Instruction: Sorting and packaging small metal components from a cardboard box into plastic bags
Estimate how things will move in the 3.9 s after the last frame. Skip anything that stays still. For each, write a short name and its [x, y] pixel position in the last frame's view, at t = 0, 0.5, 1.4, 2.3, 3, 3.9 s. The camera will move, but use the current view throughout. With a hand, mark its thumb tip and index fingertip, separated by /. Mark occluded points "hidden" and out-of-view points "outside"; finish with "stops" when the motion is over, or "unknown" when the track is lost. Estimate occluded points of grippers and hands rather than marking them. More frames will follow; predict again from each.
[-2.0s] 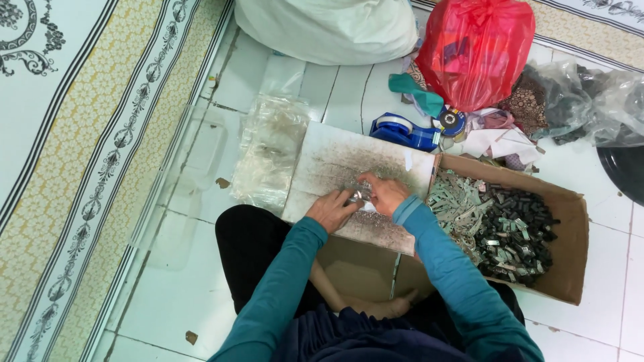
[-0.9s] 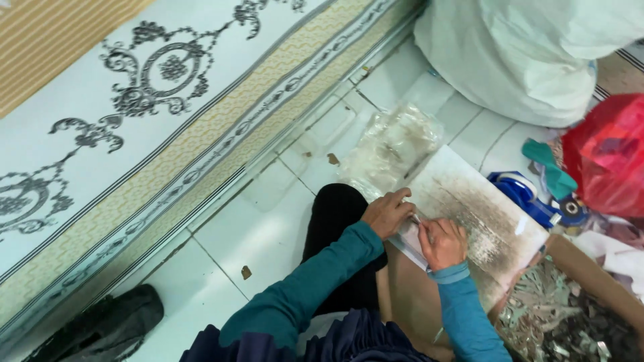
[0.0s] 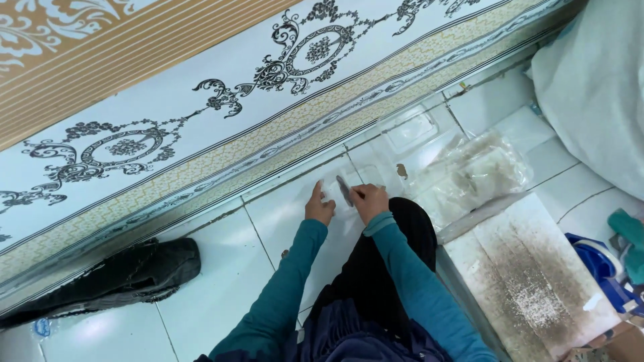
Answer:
small clear plastic bag of metal parts: [344, 190] [328, 193] hidden hidden hidden hidden
round metal ring piece: hidden hidden hidden hidden outside [541, 320]
left hand: [332, 200]/[319, 181] [331, 201]/[318, 184] [473, 247]/[492, 245] outside/[550, 360] outside [571, 336]/[588, 338]
right hand: [350, 188]/[353, 188] [340, 210]/[334, 203] [497, 301]/[499, 290] outside outside [590, 349]/[597, 348]

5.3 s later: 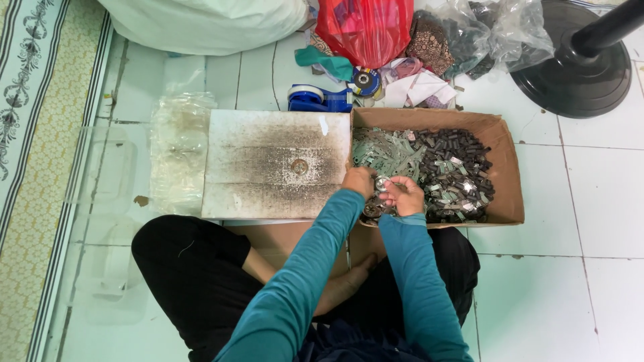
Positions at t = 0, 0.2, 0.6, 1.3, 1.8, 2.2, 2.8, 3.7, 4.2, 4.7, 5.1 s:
round metal ring piece: [381, 185] [378, 186] [375, 183] [306, 167] [300, 169] [300, 169] [300, 169] [300, 169] [300, 169] [300, 169] hidden
round metal ring piece: hidden hidden hidden hidden hidden hidden [343, 174] [295, 160] stops
round metal ring piece: hidden hidden hidden hidden hidden hidden hidden hidden hidden [365, 172] [311, 178]
left hand: [370, 177]/[376, 174] [369, 179]/[374, 176] [368, 178]/[370, 173] [294, 172]/[295, 159] [368, 189]/[368, 178] [363, 183]/[362, 178] [332, 177]/[336, 165] [367, 192]/[369, 191] [361, 179]/[358, 180] [357, 176]/[361, 161] [302, 184]/[303, 171]
right hand: [385, 182]/[390, 179] [383, 182]/[387, 180] [379, 177]/[383, 173] [314, 162]/[313, 153] [377, 172]/[377, 166] [364, 185]/[366, 172] [348, 175]/[349, 168] [378, 181]/[375, 173] [365, 167]/[368, 177] [367, 174]/[372, 170] [313, 178]/[316, 171]

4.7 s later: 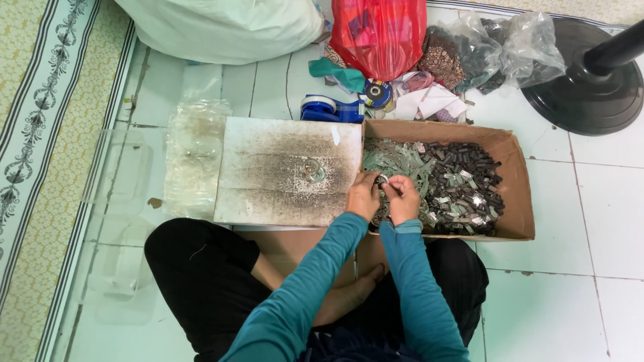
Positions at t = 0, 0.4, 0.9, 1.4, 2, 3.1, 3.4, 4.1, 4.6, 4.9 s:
round metal ring piece: [381, 181] [328, 185] [312, 183] stops
round metal ring piece: hidden hidden hidden hidden hidden hidden hidden hidden [390, 197] [361, 191]
left hand: [375, 184]/[379, 170] [320, 191]/[322, 178] [356, 192]/[366, 179] [380, 193]/[379, 190] [379, 191]/[378, 181] [318, 194]/[318, 177] [347, 196]/[356, 182] [387, 210]/[385, 207] [384, 193]/[386, 190] [354, 193]/[355, 186]
right hand: [383, 182]/[389, 179] [331, 185]/[334, 178] [387, 177]/[387, 171] [387, 183]/[386, 176] [379, 194]/[378, 182] [329, 185]/[328, 174] [380, 179]/[377, 171] [390, 226]/[393, 212] [394, 191]/[394, 194] [366, 190]/[366, 183]

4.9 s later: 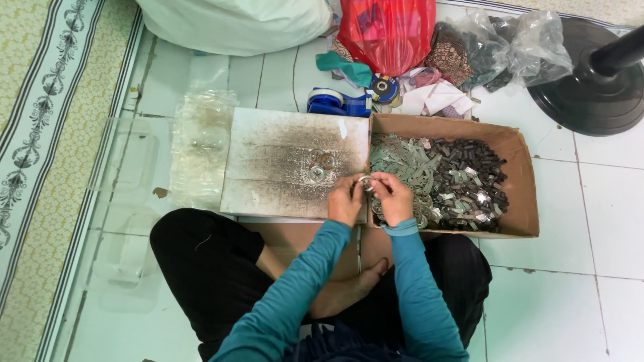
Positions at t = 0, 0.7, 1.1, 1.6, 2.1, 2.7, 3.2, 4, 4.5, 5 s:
round metal ring piece: [366, 183] [330, 176] [330, 176] [330, 176] [330, 176] hidden hidden hidden hidden hidden
round metal ring piece: hidden hidden hidden hidden [366, 184] [327, 164] [326, 159] stops
round metal ring piece: hidden hidden hidden hidden hidden hidden hidden [385, 189] [325, 181] [322, 182]
left hand: [361, 184]/[361, 178] [370, 185]/[376, 172] [387, 212]/[386, 213] [391, 200]/[390, 193] [361, 182]/[362, 178] [316, 172]/[313, 159] [392, 207]/[392, 208] [383, 192]/[390, 185] [315, 180]/[318, 169] [389, 200]/[391, 201]
right hand: [373, 182]/[372, 175] [388, 179]/[392, 169] [398, 210]/[399, 203] [396, 200]/[399, 187] [367, 180]/[371, 172] [337, 168]/[337, 161] [399, 203]/[396, 194] [386, 190]/[390, 185] [332, 176]/[328, 170] [403, 198]/[402, 195]

